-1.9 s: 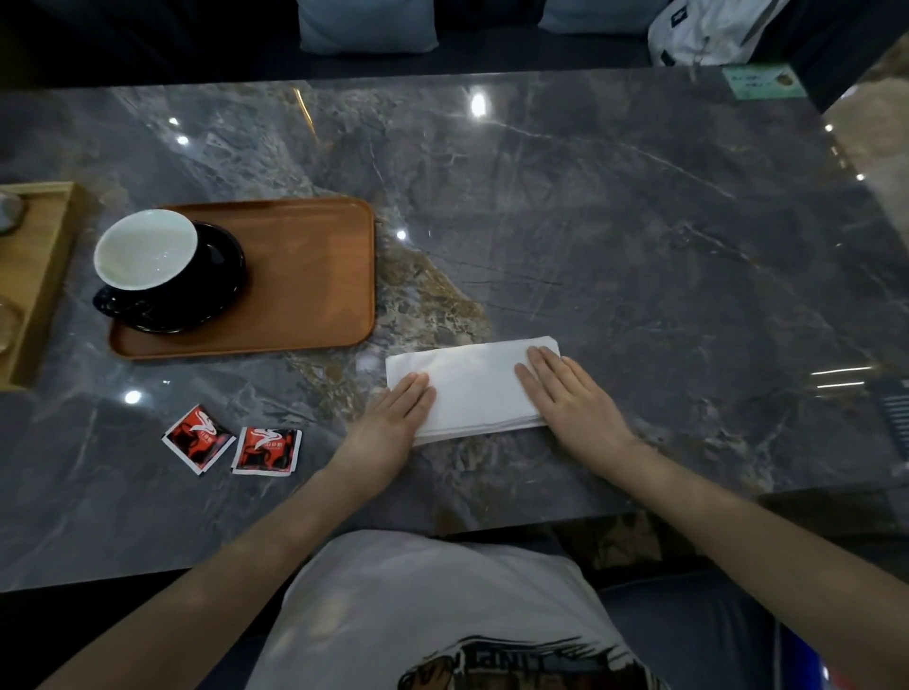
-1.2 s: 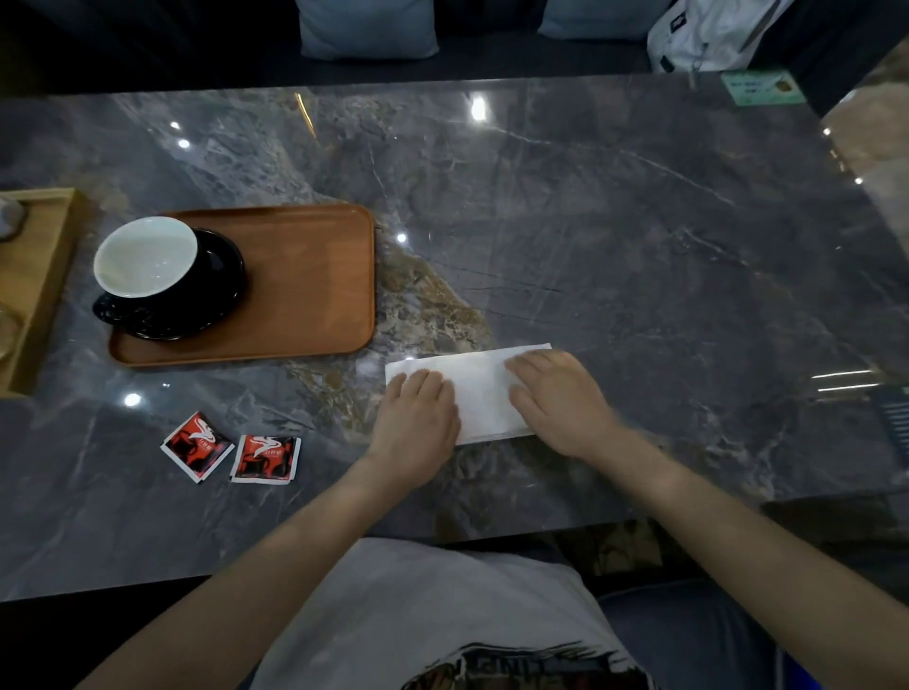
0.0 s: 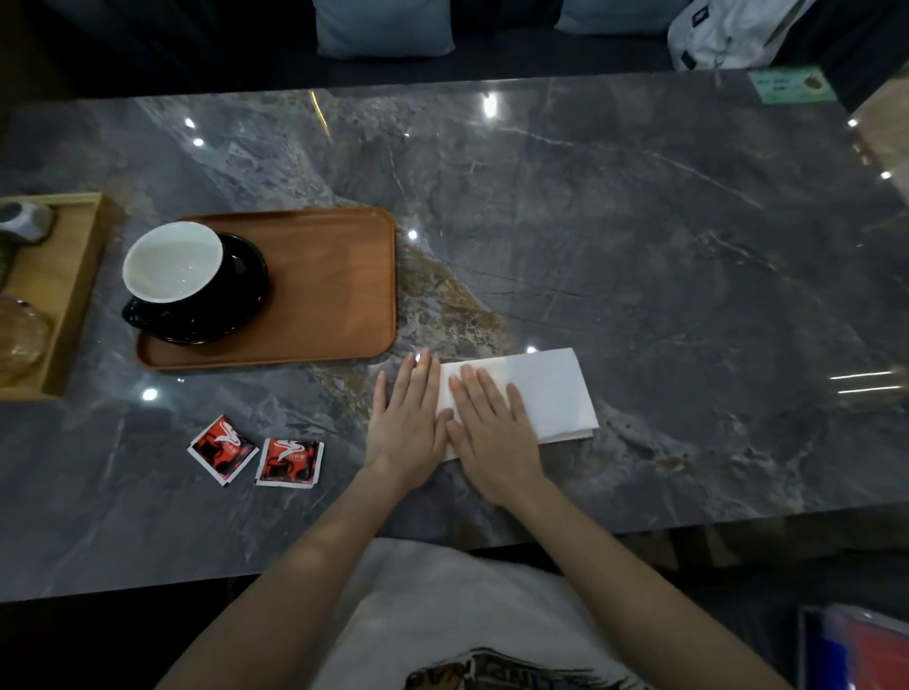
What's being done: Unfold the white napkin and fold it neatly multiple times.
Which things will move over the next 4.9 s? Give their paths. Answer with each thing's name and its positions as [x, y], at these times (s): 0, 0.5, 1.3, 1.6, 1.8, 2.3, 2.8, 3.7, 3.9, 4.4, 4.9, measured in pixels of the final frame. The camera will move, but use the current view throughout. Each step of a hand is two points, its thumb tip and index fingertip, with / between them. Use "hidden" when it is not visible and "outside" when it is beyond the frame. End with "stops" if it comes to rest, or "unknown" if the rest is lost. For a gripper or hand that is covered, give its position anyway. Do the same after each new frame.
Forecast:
white napkin: [497, 404] [490, 406] [501, 403] [504, 401] [497, 401] [482, 397] [449, 409] [455, 405] [456, 405] [452, 412] [447, 412]
left hand: [445, 405]/[431, 355] [449, 403]/[432, 355] [498, 400]/[483, 355] [497, 401]/[483, 358] [499, 399]/[484, 354] [488, 411]/[483, 355] [417, 420]/[438, 392] [444, 420]/[422, 409] [444, 418]/[426, 417] [435, 431]/[422, 438] [434, 433]/[410, 451]
right hand: [450, 417]/[456, 374] [560, 403]/[576, 363] [555, 382]/[570, 374] [559, 369]/[559, 368] [538, 355]/[541, 342] [502, 355]/[503, 327] [429, 372]/[436, 336] [421, 358]/[421, 364] [415, 358]/[423, 365] [413, 364]/[441, 372] [415, 368]/[442, 366]

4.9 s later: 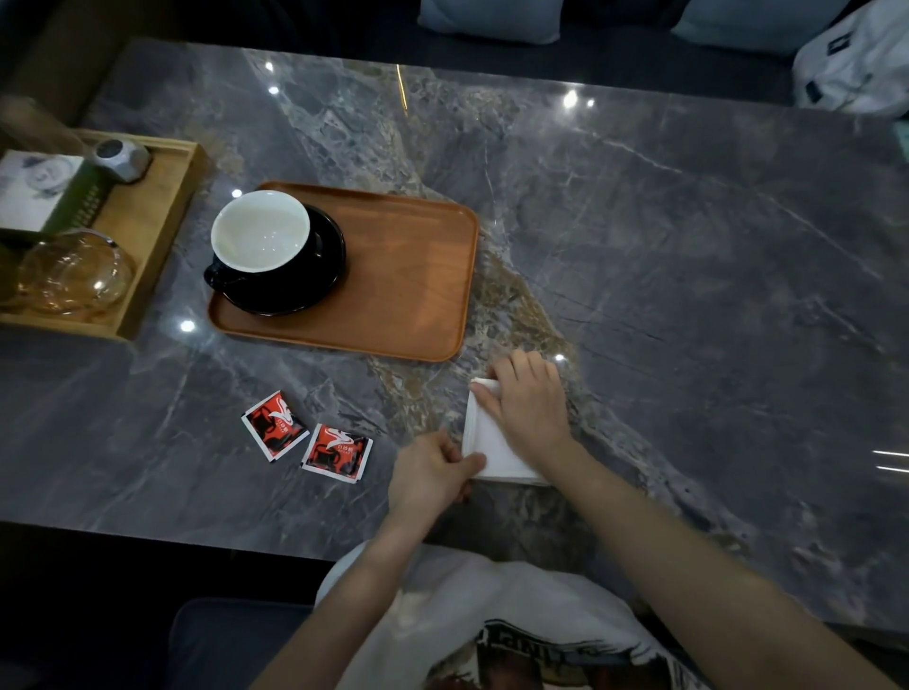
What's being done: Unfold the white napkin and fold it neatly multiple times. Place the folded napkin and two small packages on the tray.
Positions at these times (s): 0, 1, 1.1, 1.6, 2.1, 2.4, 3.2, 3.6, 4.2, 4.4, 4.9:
white napkin: [501, 435] [508, 430] [510, 432] [510, 428] [494, 423] [472, 330] [417, 235] stops
left hand: [484, 455]/[459, 469] [482, 454]/[462, 464] [484, 454]/[464, 464] [479, 453]/[458, 461] [466, 450]/[445, 451] [442, 338]/[449, 332] [383, 236]/[364, 234] [385, 232]/[371, 240] [305, 310]/[311, 301] [289, 396]/[278, 361] [284, 426]/[259, 388]
right hand: [476, 383]/[502, 384] [515, 436]/[545, 381] [514, 452]/[545, 401] [531, 425]/[559, 395] [512, 404]/[512, 387] [495, 316]/[490, 306] [454, 227]/[459, 244] [454, 222]/[461, 233] [357, 339]/[362, 325] [340, 427]/[344, 391] [330, 461]/[331, 425]

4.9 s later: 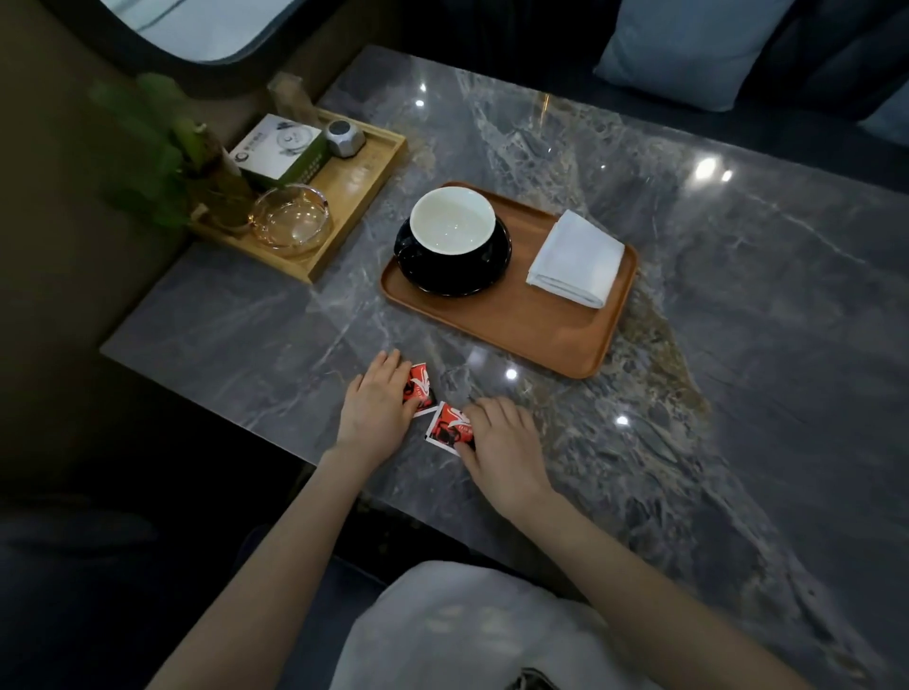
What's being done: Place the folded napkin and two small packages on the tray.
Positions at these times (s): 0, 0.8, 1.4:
red and black sachet: [415, 390] [485, 344] [556, 332]
red and black sachet: [452, 428] [552, 332] [554, 356]
left hand: [419, 394]/[405, 355] [481, 350]/[479, 339] [543, 330]/[545, 322]
right hand: [455, 438]/[461, 406] [575, 326]/[561, 315] [583, 334]/[568, 324]

